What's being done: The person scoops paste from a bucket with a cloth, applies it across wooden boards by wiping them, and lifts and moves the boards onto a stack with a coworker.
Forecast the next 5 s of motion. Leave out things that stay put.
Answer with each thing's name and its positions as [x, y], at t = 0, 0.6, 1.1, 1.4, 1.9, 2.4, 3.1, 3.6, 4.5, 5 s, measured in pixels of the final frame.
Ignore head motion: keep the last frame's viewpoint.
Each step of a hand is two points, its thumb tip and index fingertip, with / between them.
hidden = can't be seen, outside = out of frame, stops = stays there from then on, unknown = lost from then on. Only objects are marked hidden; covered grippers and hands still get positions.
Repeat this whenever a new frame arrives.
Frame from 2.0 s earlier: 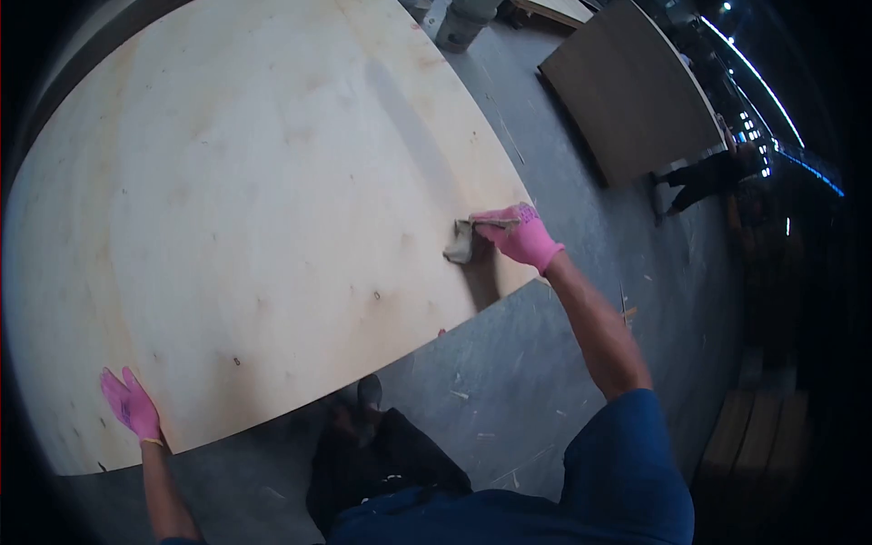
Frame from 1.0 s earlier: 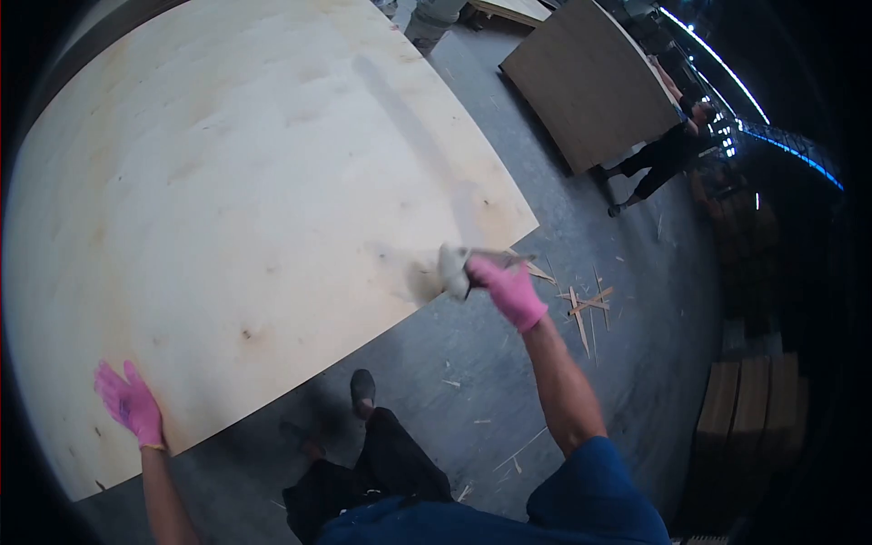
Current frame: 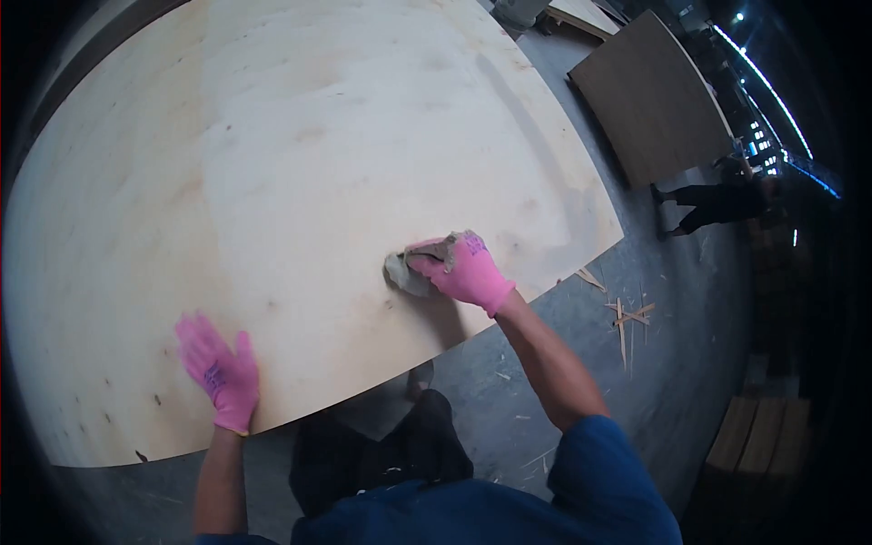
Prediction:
paste-covered scraper: [414, 266] [396, 286] [314, 368] [217, 181] [184, 152] [251, 393] [139, 418] [85, 401] [64, 374] [74, 431]
left hand: [222, 336]/[187, 314] [107, 358]/[89, 347] [113, 356]/[92, 341] [80, 313]/[63, 304] [81, 312]/[64, 303] [67, 360]/[57, 348] [67, 386]/[54, 380] [50, 369]/[37, 353] [38, 355]/[29, 346] unknown
right hand: [425, 265]/[422, 256] [410, 277]/[405, 278] [321, 368]/[321, 355] [223, 167]/[223, 164] [183, 147]/[186, 145] [259, 395]/[255, 381] [142, 423]/[140, 412] [80, 392]/[84, 390] [65, 377]/[64, 369] [74, 434]/[75, 428]

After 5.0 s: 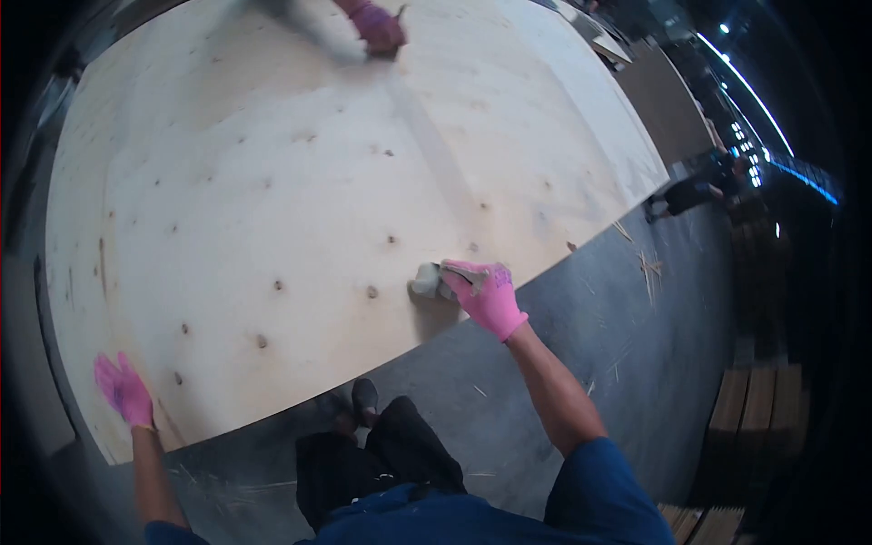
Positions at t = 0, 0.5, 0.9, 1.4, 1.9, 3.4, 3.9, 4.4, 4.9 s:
paste-covered scraper: [436, 278] [347, 290] [370, 241] [191, 310] [133, 269] [153, 438] [97, 423] [106, 417] [282, 363]
left hand: [119, 358]/[97, 355] [122, 356]/[98, 351] [94, 362]/[75, 350] [95, 362]/[73, 351] [66, 324]/[49, 315] [76, 381]/[62, 362] [70, 421]/[65, 401] [41, 333]/[38, 310] [76, 207]/[80, 172]
right hand: [448, 277]/[446, 269] [353, 284]/[353, 271] [373, 234]/[380, 230] [196, 315]/[197, 304] [134, 252]/[134, 247] [159, 445]/[151, 430] [98, 430]/[98, 422] [104, 417]/[108, 409] [292, 367]/[303, 370]

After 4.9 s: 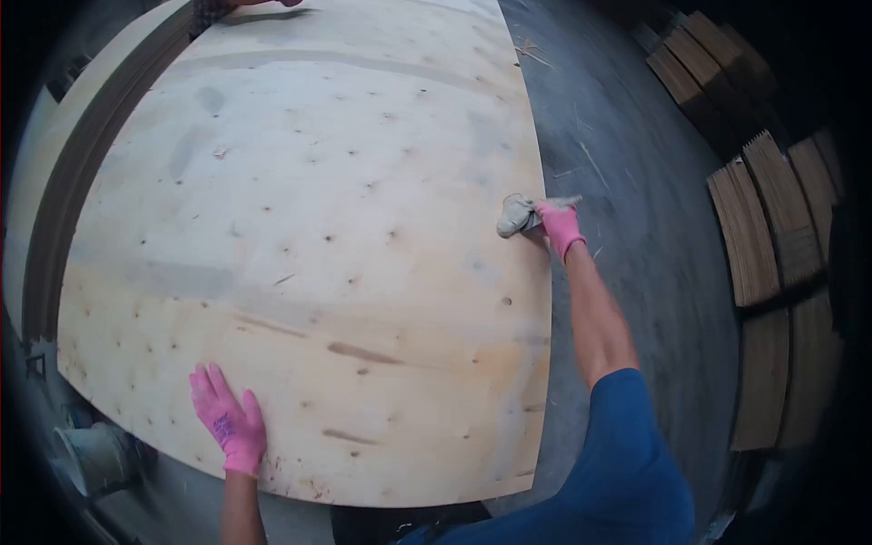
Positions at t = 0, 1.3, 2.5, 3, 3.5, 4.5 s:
paste-covered scraper: [525, 214] [222, 453] [125, 310] [292, 310] [374, 237] [56, 322]
left hand: [246, 402]/[210, 372] [107, 480]/[109, 469] [92, 371]/[82, 337] [96, 315]/[89, 284] [99, 317]/[91, 287] [44, 383]/[40, 368]
right hand: [536, 199]/[536, 201] [220, 461]/[221, 440] [122, 309]/[132, 302] [295, 314]/[305, 304] [366, 227]/[390, 231] [56, 327]/[55, 316]

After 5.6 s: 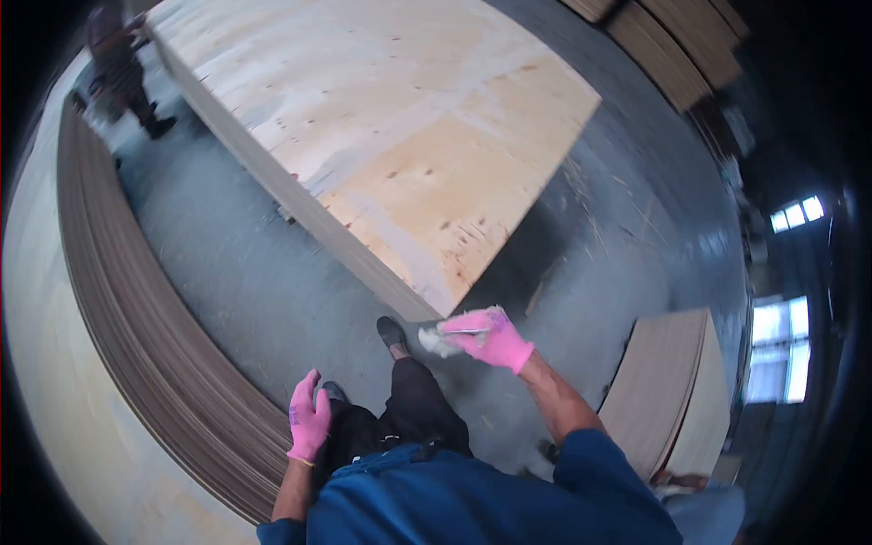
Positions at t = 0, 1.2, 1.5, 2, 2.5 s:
large pale plywood sheet: [361, 75] [361, 75] [361, 75] [346, 2] [339, 3]
left hand: [321, 392]/[313, 372] [364, 394]/[366, 379] [396, 325]/[394, 318] [434, 283]/[428, 310] [442, 304]/[436, 320]
right hand: [458, 344]/[445, 327] [521, 466]/[506, 463] [494, 309]/[480, 321] [474, 264]/[476, 287] [477, 282]/[475, 299]

